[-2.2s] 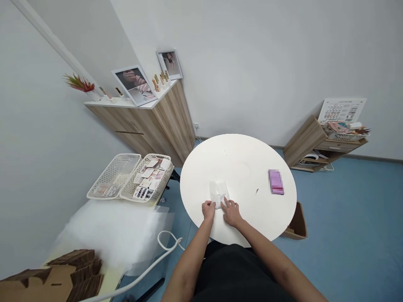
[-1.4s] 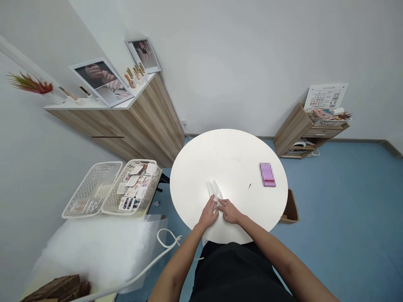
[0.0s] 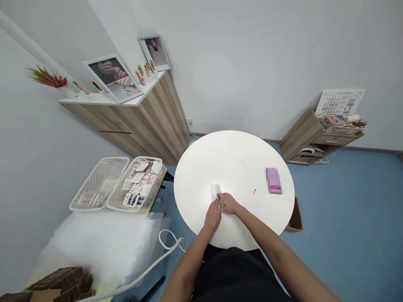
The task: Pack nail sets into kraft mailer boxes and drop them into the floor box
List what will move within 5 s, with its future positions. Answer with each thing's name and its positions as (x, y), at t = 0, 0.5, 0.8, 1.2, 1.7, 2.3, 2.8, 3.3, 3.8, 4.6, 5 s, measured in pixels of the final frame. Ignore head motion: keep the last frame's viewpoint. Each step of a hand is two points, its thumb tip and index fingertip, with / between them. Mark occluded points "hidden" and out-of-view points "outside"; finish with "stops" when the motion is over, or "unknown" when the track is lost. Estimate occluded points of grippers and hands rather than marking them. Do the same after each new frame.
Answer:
nail set in white foam wrap: (217, 194) (217, 193) (216, 190) (216, 188) stops
kraft mailer box: outside outside outside outside outside outside outside outside outside (80, 248) (187, 194)
left hand: (218, 213)/(223, 203) (216, 200)/(217, 198) (214, 188)/(216, 186) (213, 191)/(214, 184) (215, 200)/(217, 188) (157, 250)/(158, 241) outside outside outside outside (176, 243)/(184, 235)
right hand: (224, 205)/(216, 197) (228, 198)/(221, 188) (226, 201)/(217, 192) (224, 207)/(215, 195) (221, 201)/(214, 190) (196, 209)/(190, 204) (117, 290)/(106, 291) outside outside (68, 279)/(77, 278) (203, 212)/(202, 216)

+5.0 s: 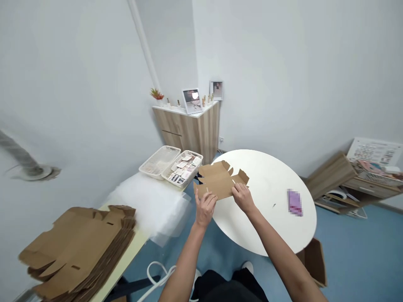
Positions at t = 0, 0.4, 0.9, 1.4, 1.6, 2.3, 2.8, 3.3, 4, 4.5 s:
kraft mailer box: (219, 181) (250, 199) (248, 203) (248, 203) (248, 202) (247, 202) (245, 206) stops
left hand: (214, 200)/(220, 198) (244, 214)/(249, 216) (237, 218)/(246, 216) (250, 215)/(254, 216) (252, 215)/(254, 218) (252, 215)/(254, 218) (252, 216)/(252, 220) (253, 220)/(253, 199) unknown
right hand: (235, 189)/(232, 194) (265, 215)/(260, 218) (262, 223)/(258, 225) (262, 219)/(259, 220) (259, 218)/(259, 219) (263, 198)/(264, 196) (263, 201)/(261, 199) (263, 203)/(261, 202) (266, 209)/(262, 207) (262, 221)/(260, 221)

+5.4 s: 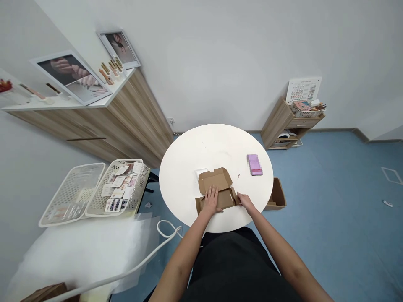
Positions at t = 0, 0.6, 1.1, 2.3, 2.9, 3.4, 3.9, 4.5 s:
kraft mailer box: (216, 190) (215, 190) (216, 191) (223, 190) (224, 189) stops
left hand: (222, 212)/(218, 187) (222, 212)/(218, 187) (222, 212)/(220, 188) (210, 205)/(210, 193) (210, 203)/(212, 192) (220, 200)/(212, 187) (217, 197)/(212, 197) (214, 196)/(214, 197)
right hand: (237, 192)/(236, 199) (228, 197)/(233, 195) unknown

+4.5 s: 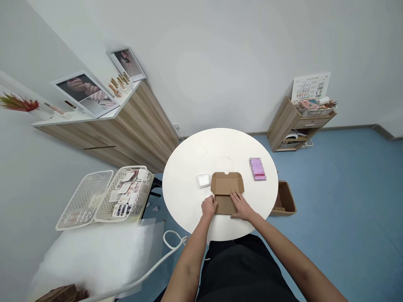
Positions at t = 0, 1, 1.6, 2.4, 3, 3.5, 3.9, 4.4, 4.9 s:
nail set in white foam wrap: (204, 180) (202, 176) (226, 188) (225, 191) (225, 191) (225, 191) (225, 191) hidden hidden
kraft mailer box: (227, 194) (225, 178) (225, 178) (225, 178) (224, 179) (225, 184) (226, 190) (227, 195) (227, 197)
left hand: (215, 202)/(215, 204) (201, 176)/(201, 178) (224, 189)/(222, 180) (210, 174)/(206, 172) (213, 174)/(209, 167) (214, 178)/(211, 170) (214, 189)/(214, 182) (214, 209)/(216, 195) (221, 212)/(216, 197)
right hand: (230, 218)/(229, 194) (227, 200)/(227, 178) (228, 200)/(227, 177) (239, 171)/(240, 169) (237, 169)/(236, 165) (238, 176)/(236, 169) (240, 187)/(235, 180) (245, 206)/(237, 193) (241, 210)/(237, 195)

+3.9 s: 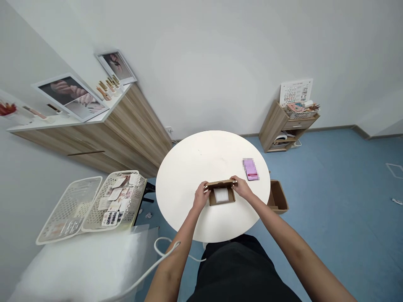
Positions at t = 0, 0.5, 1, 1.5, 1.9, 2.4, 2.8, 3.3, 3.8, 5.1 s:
kraft mailer box: (221, 191) (222, 196) (222, 198) (220, 200) (218, 197) (218, 193) (218, 192) (217, 192) (217, 193) (219, 196)
left hand: (209, 191)/(209, 184) (209, 210)/(211, 197) (216, 213)/(211, 199) (211, 207)/(209, 201) (206, 196)/(208, 197) (207, 188)/(207, 194) (205, 191)/(207, 187) (203, 189)/(207, 189) (203, 193)/(207, 191) (209, 200)/(212, 189)
right hand: (234, 187)/(229, 180) (240, 206)/(232, 194) (236, 210)/(232, 196) (233, 206)/(232, 196) (230, 192)/(230, 188) (229, 184)/(230, 190) (233, 186)/(229, 186) (234, 185)/(230, 185) (234, 187)/(230, 186) (234, 197)/(227, 187)

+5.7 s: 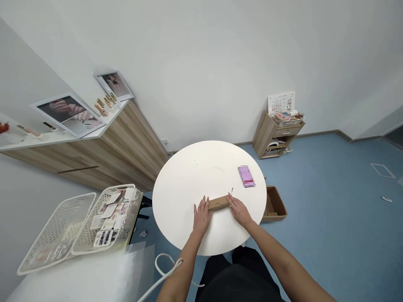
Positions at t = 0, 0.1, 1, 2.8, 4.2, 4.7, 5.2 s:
kraft mailer box: (219, 203) (218, 202) (291, 197) (270, 207) hidden hidden hidden
left hand: (208, 211)/(209, 197) (208, 210)/(209, 198) (279, 201)/(281, 191) (266, 210)/(262, 212) (266, 246)/(255, 231) (218, 293)/(214, 277) outside
right hand: (233, 207)/(226, 196) (233, 206)/(225, 195) (305, 202)/(299, 191) (269, 209)/(266, 205) (268, 224)/(261, 224) (215, 249)/(210, 246) (146, 250)/(145, 248)

